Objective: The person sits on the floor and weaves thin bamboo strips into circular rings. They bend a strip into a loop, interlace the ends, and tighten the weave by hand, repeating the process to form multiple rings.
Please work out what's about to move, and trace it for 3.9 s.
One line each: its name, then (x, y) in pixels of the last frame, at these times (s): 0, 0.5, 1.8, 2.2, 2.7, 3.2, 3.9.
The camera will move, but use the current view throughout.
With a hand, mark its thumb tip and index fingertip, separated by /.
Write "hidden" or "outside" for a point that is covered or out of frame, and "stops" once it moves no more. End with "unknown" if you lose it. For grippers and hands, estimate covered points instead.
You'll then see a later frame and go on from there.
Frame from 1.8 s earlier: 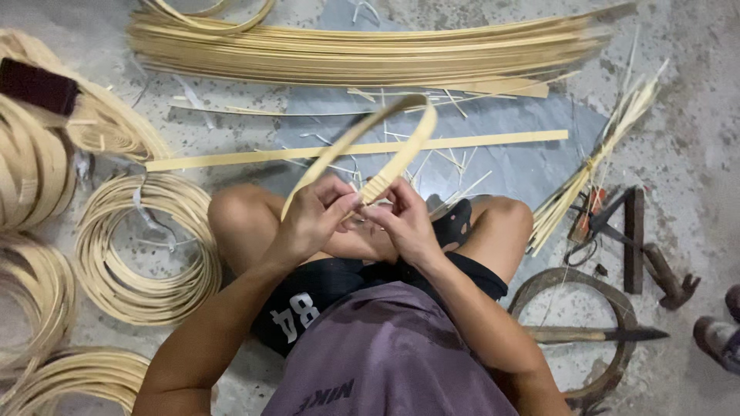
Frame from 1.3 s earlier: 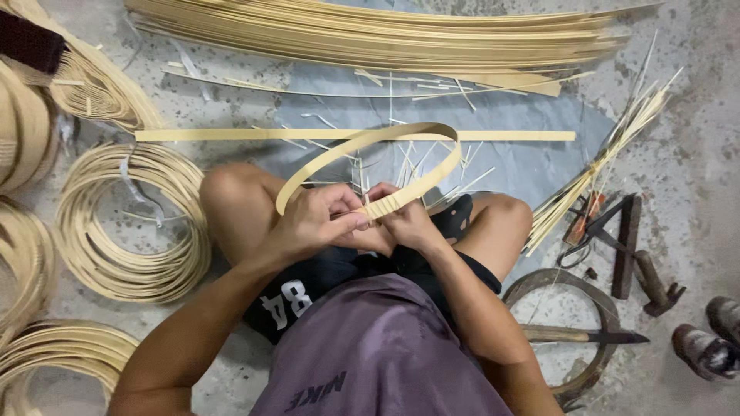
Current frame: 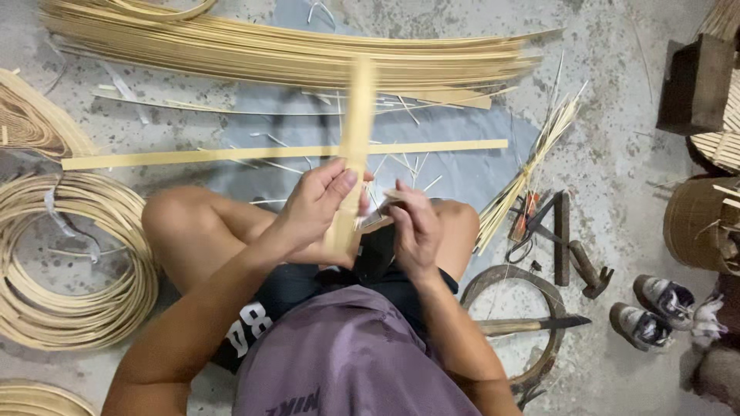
bamboo ring with bound joint: (353, 156) (354, 190) (405, 171) (369, 146) (385, 79) (376, 92) hidden
left hand: (357, 176)/(371, 180) (307, 158)/(334, 153) (300, 138)/(296, 91) (268, 128)/(255, 82) (284, 124)/(267, 69) (270, 124)/(256, 61) (281, 115)/(276, 98)
right hand: (397, 207)/(392, 196) (435, 188)/(448, 159) (434, 73)/(459, 72) (454, 94)/(504, 28) (489, 106)/(499, 71) (486, 116)/(491, 82) (428, 163)/(417, 155)

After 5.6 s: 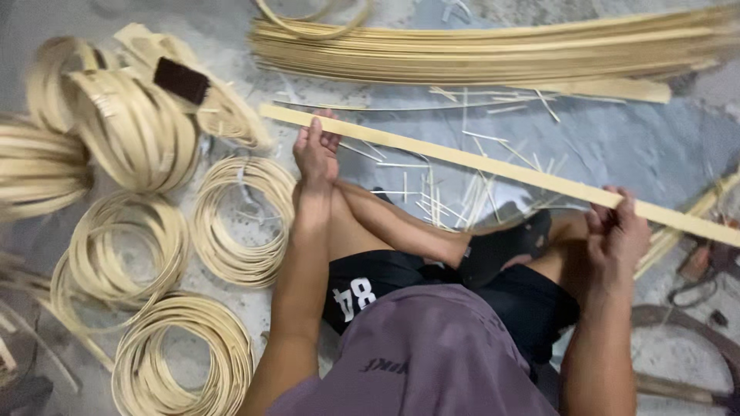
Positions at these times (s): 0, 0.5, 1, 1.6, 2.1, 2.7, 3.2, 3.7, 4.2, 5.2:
wide flat bamboo strip: (497, 168) (440, 189) (473, 249) (512, 258) (516, 256) (509, 253) (509, 259) (521, 262) (520, 264) (529, 262)
thin bamboo binding strip: hidden hidden hidden hidden hidden hidden hidden hidden (620, 291) (541, 262)
left hand: (317, 121)/(323, 112) (369, 99)/(374, 94) unknown
right hand: (633, 199)/(619, 189) (678, 246)/(674, 218) outside (533, 262)/(539, 243) (536, 268)/(534, 247) (536, 267)/(534, 246) (527, 267)/(525, 249) (618, 290)/(619, 299) (623, 286)/(621, 287) (532, 276)/(543, 271)

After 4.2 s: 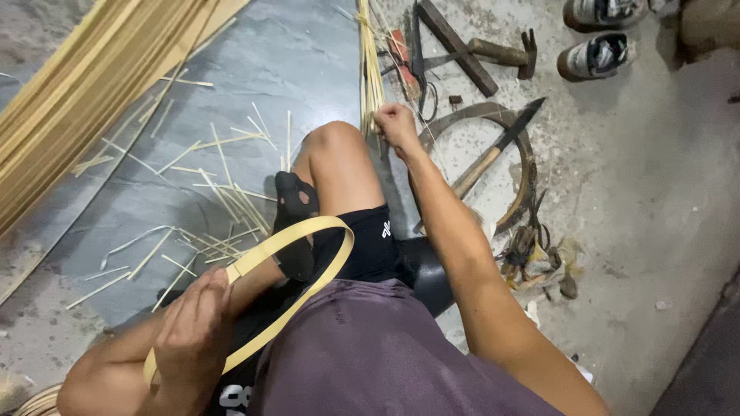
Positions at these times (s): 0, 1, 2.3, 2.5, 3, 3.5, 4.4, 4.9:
wide flat bamboo strip: (252, 298) (251, 296) (248, 302) (247, 313) (250, 296) (254, 294) (258, 303) (259, 303)
thin bamboo binding strip: (378, 119) (256, 281) (268, 300) (234, 310) (246, 253) (221, 274) (230, 260) (230, 277)
left hand: (221, 292)/(215, 274) (224, 299)/(220, 272) (228, 302)/(231, 276) (242, 297)/(241, 281) (239, 271)/(249, 267) (249, 289)/(234, 267) (249, 294)/(240, 268) (252, 296)/(232, 278)
right hand: (374, 114)/(376, 116) (268, 294)/(263, 287) (302, 314)/(273, 317) (243, 284)/(229, 278) (247, 226)/(245, 222) (228, 256)/(231, 253) (216, 253)/(233, 245) (212, 270)/(207, 266)

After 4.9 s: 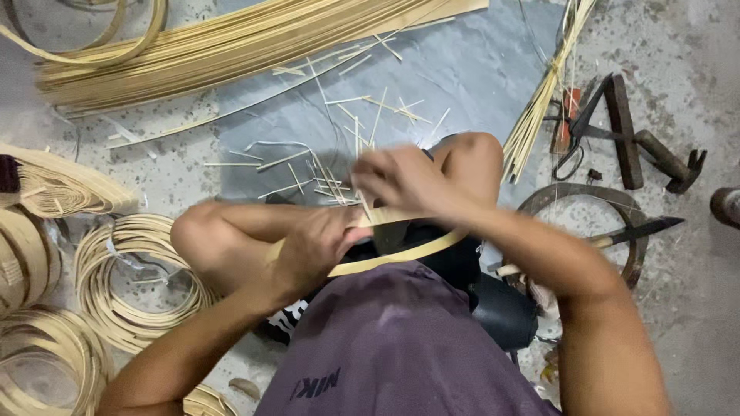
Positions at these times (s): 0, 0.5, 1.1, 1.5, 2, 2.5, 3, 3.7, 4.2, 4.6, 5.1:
wide flat bamboo strip: (368, 240) (366, 235) (361, 233) (370, 228) (342, 207) (284, 136) (294, 170) (292, 182) (280, 152) (324, 151) (344, 162)
thin bamboo binding strip: (365, 206) (366, 253) (366, 242) (358, 186) (304, 171) (310, 190) (311, 200) (319, 224) hidden hidden hidden
left hand: (366, 232)/(358, 210) (354, 214)/(357, 201) (354, 208)/(359, 206) (363, 222)/(356, 193) (290, 150)/(298, 151) (291, 187)/(292, 180) (298, 207)/(294, 200) (318, 225)/(323, 232) (279, 174)/(278, 166) (310, 175)/(332, 167) (326, 158)/(339, 155)
right hand: (357, 192)/(353, 188) (378, 239)/(365, 232) (382, 236)/(366, 226) (358, 176)/(361, 178) (330, 205)/(312, 197) (320, 195)/(318, 174) (328, 198)/(315, 182) (326, 211)/(325, 201) (353, 181)/(348, 167) (365, 198)/(356, 189) (349, 199)/(344, 194)

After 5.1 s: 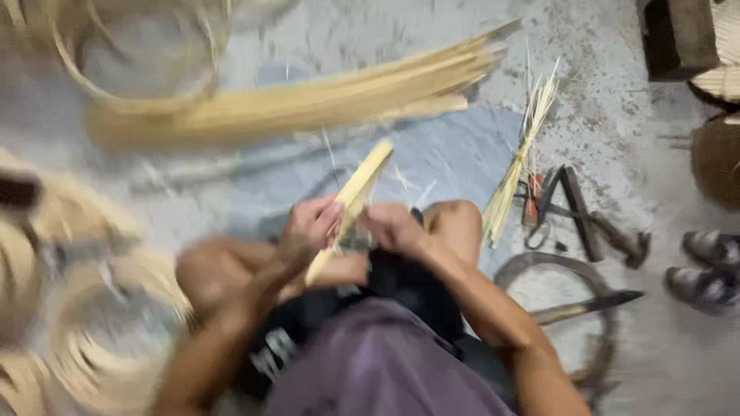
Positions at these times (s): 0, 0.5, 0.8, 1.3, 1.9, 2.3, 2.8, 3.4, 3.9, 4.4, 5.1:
wide flat bamboo strip: (349, 210) (347, 208) (333, 212) (316, 211) (307, 220) (324, 152) (371, 183) (330, 136) (339, 177) (335, 176) (334, 160)
left hand: (333, 207)/(343, 207) (257, 180)/(285, 178) (275, 174)/(264, 175) (272, 135)/(257, 144) (305, 130)/(279, 134) (245, 163)/(240, 143) (295, 201)/(278, 166) (239, 184)/(222, 155) (259, 196)/(253, 162) (254, 194)/(248, 164) (264, 211)/(248, 173)
right hand: (353, 241)/(348, 236) (432, 163)/(437, 138) (418, 162)/(412, 139) (404, 200)/(397, 177) (389, 203)/(383, 176) (409, 174)/(413, 153) (361, 92)/(383, 92) (420, 130)/(421, 101) (416, 147)/(412, 122) (413, 148)/(408, 122) (411, 169)/(408, 143)

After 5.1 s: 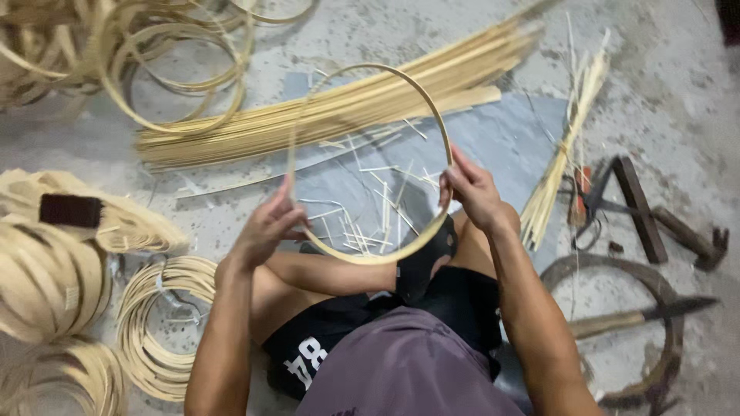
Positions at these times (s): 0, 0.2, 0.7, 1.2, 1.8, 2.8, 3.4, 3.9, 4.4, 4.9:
long flat bamboo strip: (324, 161) (324, 161) (324, 161) (304, 165) (344, 156) (385, 191) (391, 230) (381, 266) stops
left hand: (301, 210)/(290, 174) (299, 203)/(286, 170) (251, 124)/(254, 120) (285, 154)/(313, 168) (278, 170)/(289, 172) (161, 197)/(165, 186) unknown
right hand: (450, 171)/(449, 144) (456, 168)/(457, 141) (455, 183)/(450, 172) (458, 208)/(451, 199) (491, 166)/(482, 160) (563, 194)/(559, 183) (683, 201)/(663, 177) (408, 248)/(391, 232) (411, 255)/(404, 238) (406, 262)/(401, 248)

